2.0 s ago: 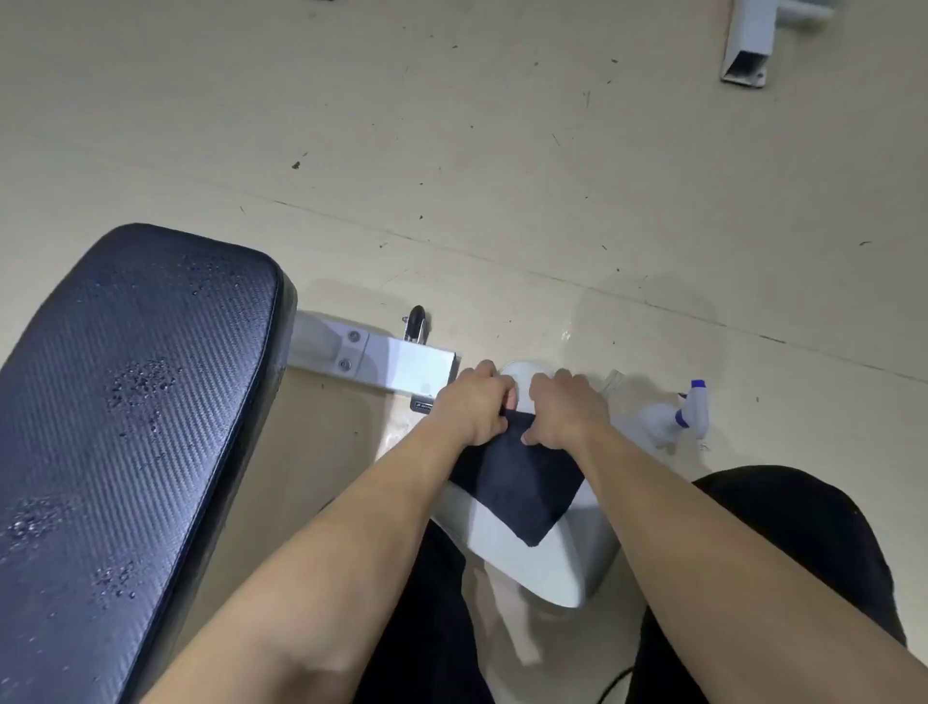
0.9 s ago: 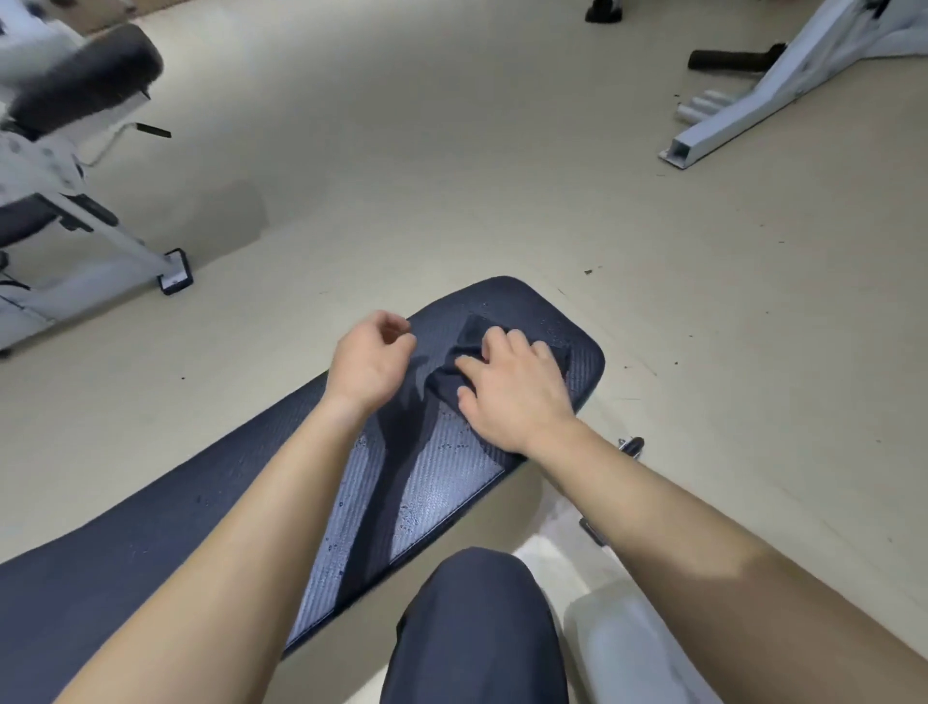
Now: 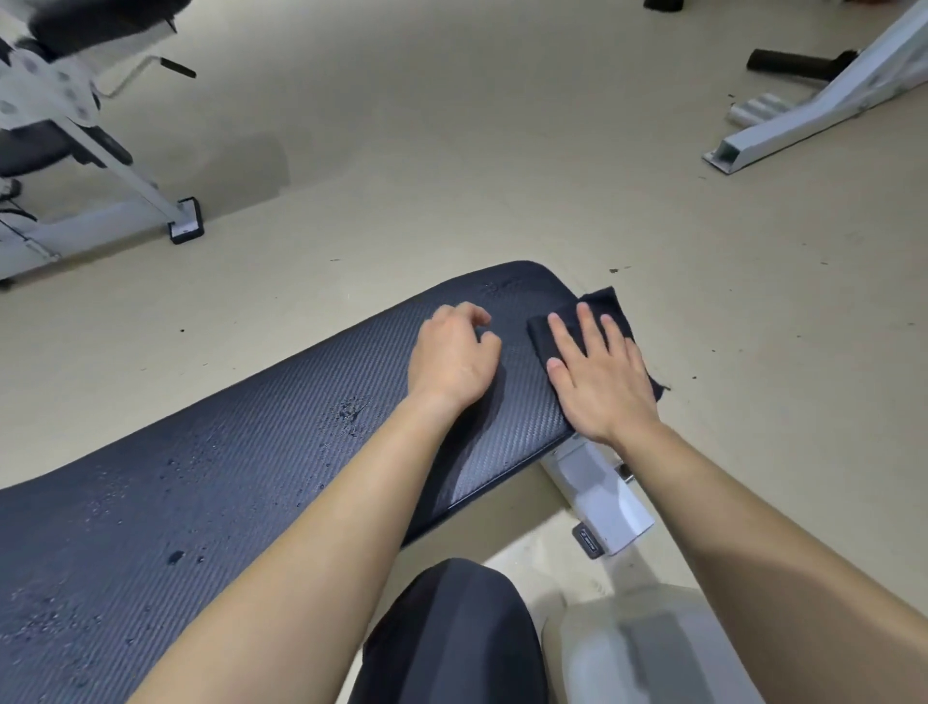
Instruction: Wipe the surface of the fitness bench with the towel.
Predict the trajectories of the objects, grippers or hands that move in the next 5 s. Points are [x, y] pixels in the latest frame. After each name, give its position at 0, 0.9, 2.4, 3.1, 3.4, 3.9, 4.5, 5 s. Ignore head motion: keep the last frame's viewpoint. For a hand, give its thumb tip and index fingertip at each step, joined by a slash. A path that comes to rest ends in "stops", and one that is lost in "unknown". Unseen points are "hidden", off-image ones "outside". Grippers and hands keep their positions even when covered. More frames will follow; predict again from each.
black folded towel: [594, 353] [434, 348] [262, 498] [225, 526] [223, 442] [195, 602] [174, 464] [127, 522]
left hand: [485, 334]/[486, 319] [362, 333]/[380, 331] [295, 452]/[230, 439] [264, 500]/[223, 450] [258, 408]/[213, 386] [242, 586]/[197, 524] [214, 445]/[185, 407] [178, 492]/[142, 449]
right hand: [555, 356]/[559, 313] [365, 392]/[355, 351] [418, 422]/[411, 390] [436, 402]/[440, 358] [428, 406]/[438, 361] [362, 440]/[359, 387] [211, 449]/[218, 408] [157, 503]/[155, 465]

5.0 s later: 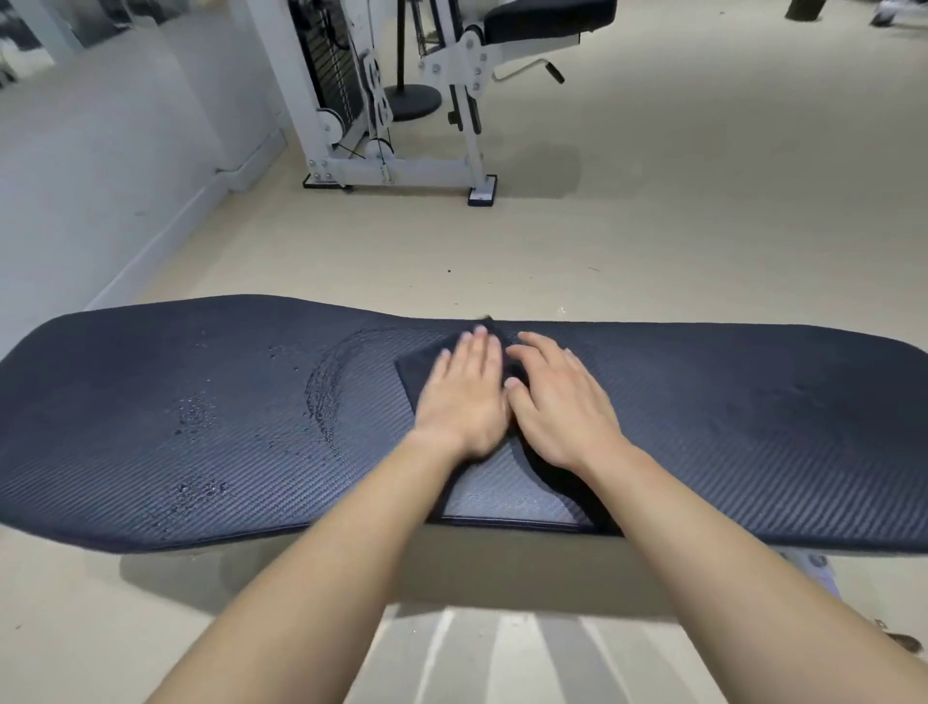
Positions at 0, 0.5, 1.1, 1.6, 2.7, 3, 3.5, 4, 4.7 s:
black folded towel: [457, 380] [721, 360] [806, 519] [817, 435] [677, 468] outside [647, 370] [594, 476] [306, 430]
left hand: [505, 379]/[489, 333] [784, 362]/[746, 315] [764, 441]/[789, 456] [690, 392]/[689, 388] [651, 414]/[654, 405] [841, 464]/[839, 419] [594, 410]/[606, 393] [528, 470]/[523, 427] [215, 450]/[222, 426]
right hand: [513, 376]/[510, 348] [863, 407]/[872, 375] [782, 434]/[759, 387] [762, 402]/[764, 353] [610, 462]/[591, 400] [870, 405]/[883, 362] [592, 355]/[594, 315] [520, 486]/[507, 415] [233, 469]/[207, 409]

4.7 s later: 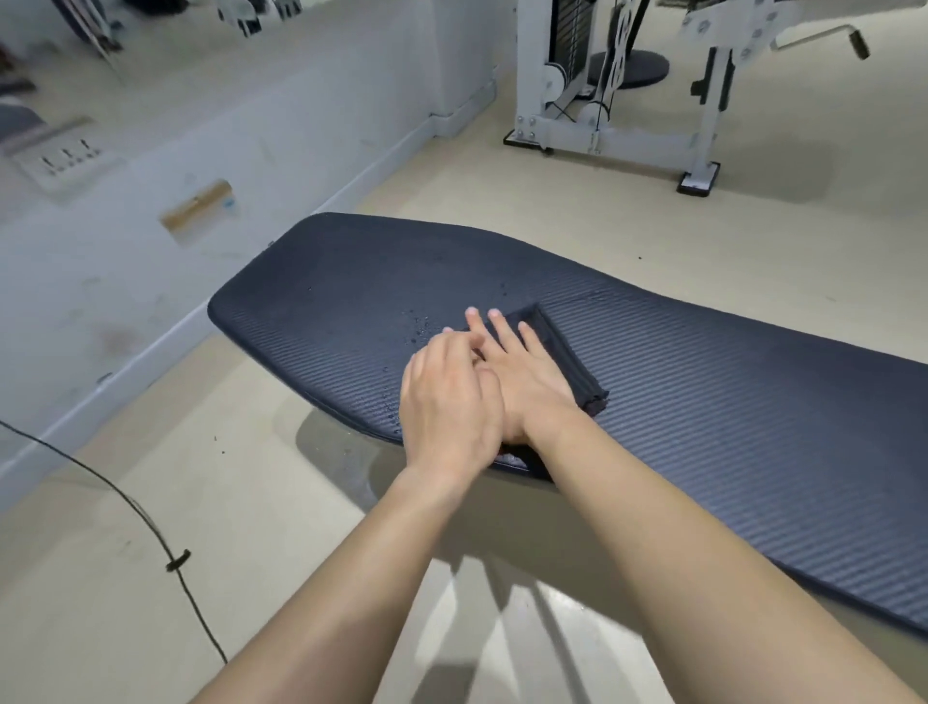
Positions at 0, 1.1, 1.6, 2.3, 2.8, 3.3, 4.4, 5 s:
black folded towel: [536, 377] [606, 419] [406, 314] [494, 267] [693, 326] [473, 258] [377, 317] [395, 360]
left hand: [473, 368]/[475, 348] [541, 417]/[545, 396] [390, 328]/[358, 308] [478, 265]/[462, 250] [659, 307]/[656, 319] [416, 270]/[427, 262] [327, 357]/[336, 349] [317, 364]/[330, 386]
right hand: [463, 391]/[453, 327] [537, 442]/[537, 364] [367, 345]/[347, 298] [453, 296]/[451, 246] [624, 363]/[644, 293] [434, 297]/[442, 234] [333, 370]/[332, 313] [355, 424]/[354, 390]

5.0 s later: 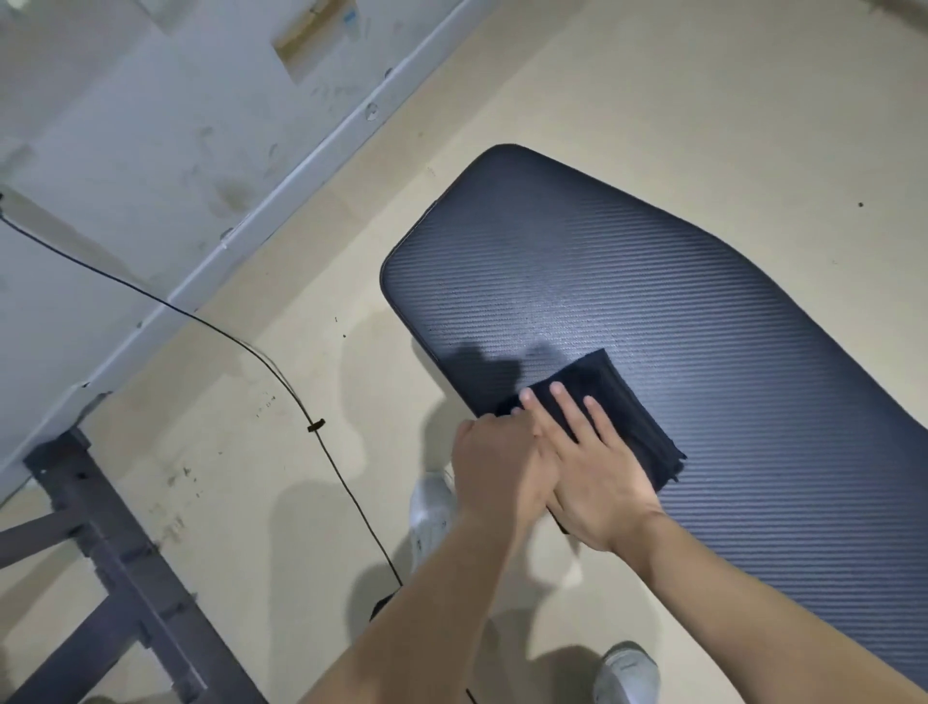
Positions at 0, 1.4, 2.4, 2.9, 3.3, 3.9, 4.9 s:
black folded towel: [594, 433] [627, 386] [649, 282] outside outside outside outside
left hand: [523, 436]/[528, 453] [568, 378]/[564, 392] [598, 311]/[601, 240] outside outside outside outside
right hand: [539, 479]/[532, 424] [551, 401]/[579, 330] [587, 289]/[619, 222] outside outside outside [866, 696]/outside

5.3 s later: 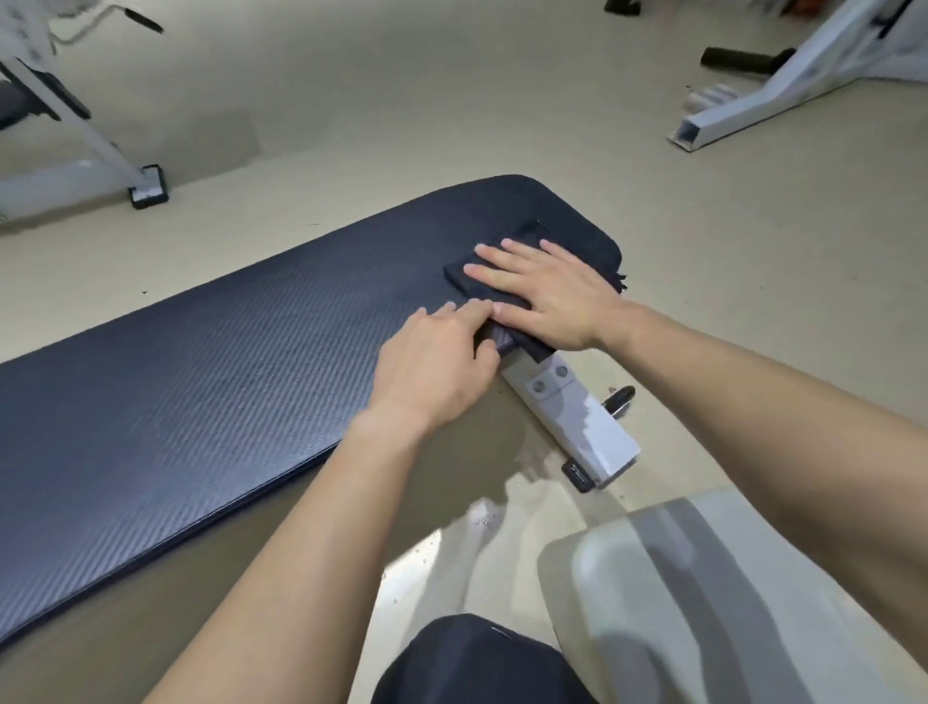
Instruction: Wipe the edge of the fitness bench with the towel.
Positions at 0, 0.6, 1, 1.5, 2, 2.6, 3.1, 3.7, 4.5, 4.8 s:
black folded towel: [529, 287] [590, 275] [481, 355] [236, 492] [191, 528] [521, 331] [347, 437] [199, 641] [220, 502] [111, 552]
left hand: [486, 334]/[486, 312] [441, 341]/[474, 316] [312, 408]/[354, 385] outside/[49, 592] [181, 612]/[143, 658] [518, 345]/[549, 364] [387, 471]/[369, 469] [173, 627]/[150, 683] [160, 501]/[230, 466] [23, 599]/[124, 559]
right hand: [493, 305]/[473, 266] [587, 271]/[628, 255] [477, 351]/[534, 346] [193, 492]/[305, 482] [216, 460]/[290, 478] [550, 291]/[536, 317] [352, 435]/[344, 447] [142, 554]/[227, 565] [134, 440]/[150, 452] [29, 473]/[44, 489]

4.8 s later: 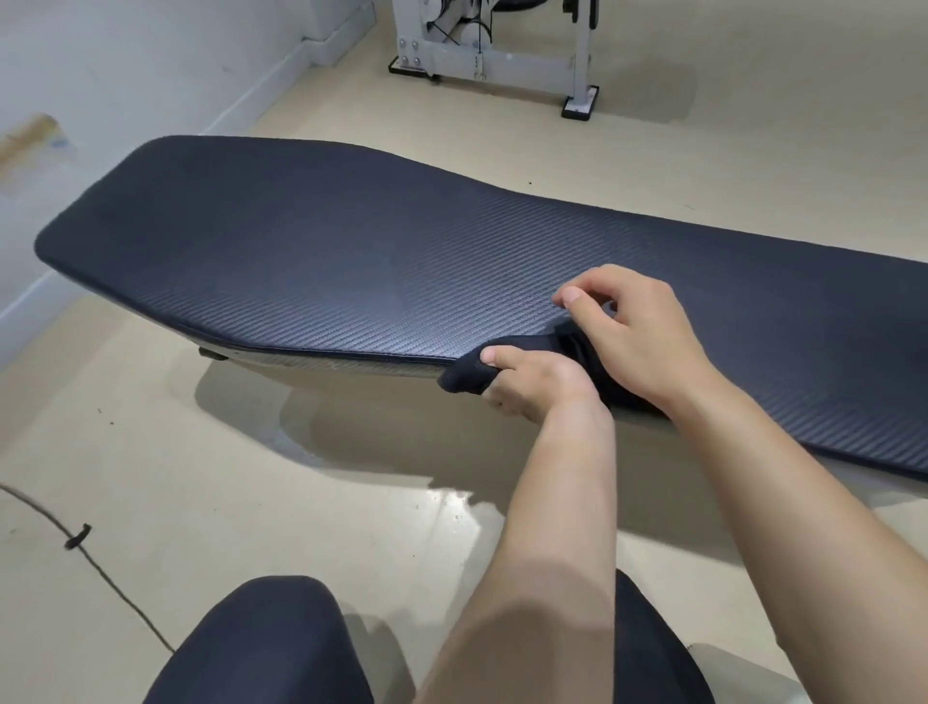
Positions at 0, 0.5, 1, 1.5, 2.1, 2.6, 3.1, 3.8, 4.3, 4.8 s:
black folded towel: [522, 360] [343, 341] [417, 347] [275, 333] [178, 301] [130, 285] [145, 287] outside [83, 217] [121, 177]
left hand: [485, 349]/[510, 367] [297, 337]/[329, 362] [363, 330]/[409, 355] [223, 325]/[246, 351] [106, 276]/[115, 295] [36, 243]/[59, 254] [68, 267]/[109, 283] outside [52, 213]/[59, 244] [102, 169]/[115, 204]
right hand: [570, 287]/[556, 300] [430, 283]/[426, 305] [436, 286]/[424, 294] [317, 285]/[307, 281] [167, 295]/[139, 262] [142, 301]/[148, 280] [145, 301]/[149, 286] [152, 304]/[151, 280] [152, 307]/[149, 280] [183, 323]/[172, 288]

